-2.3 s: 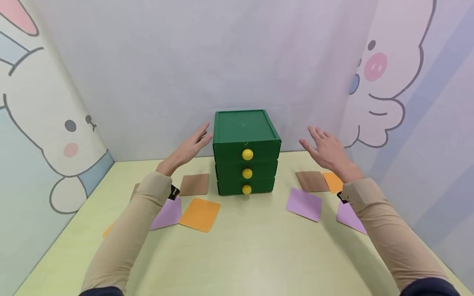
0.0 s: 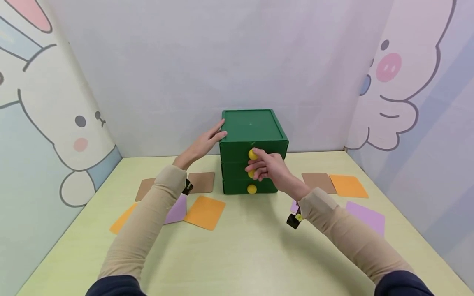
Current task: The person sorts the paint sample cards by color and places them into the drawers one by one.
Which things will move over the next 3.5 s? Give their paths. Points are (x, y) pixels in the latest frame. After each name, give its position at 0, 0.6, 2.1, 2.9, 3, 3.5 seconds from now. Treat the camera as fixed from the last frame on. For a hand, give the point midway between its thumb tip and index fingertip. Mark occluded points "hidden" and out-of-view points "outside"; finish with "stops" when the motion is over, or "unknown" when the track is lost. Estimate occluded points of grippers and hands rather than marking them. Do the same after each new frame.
green top drawer with yellow knob: (253, 151) (253, 153) (254, 160) (255, 164) stops
right hand: (250, 159) (251, 161) (252, 171) (255, 178) (255, 178) (256, 184)

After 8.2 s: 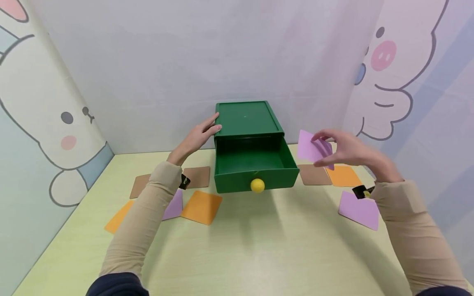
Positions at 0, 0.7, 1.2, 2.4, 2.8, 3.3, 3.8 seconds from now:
purple paint sample card: (315, 150) (285, 143) (267, 147) (259, 164) stops
purple paint sample card: (359, 210) (359, 210) (359, 210) (359, 210) (359, 210) (358, 209) (347, 200)
right hand: (316, 155) (287, 146) (267, 148) (323, 159) (347, 198) (355, 208) (344, 197)

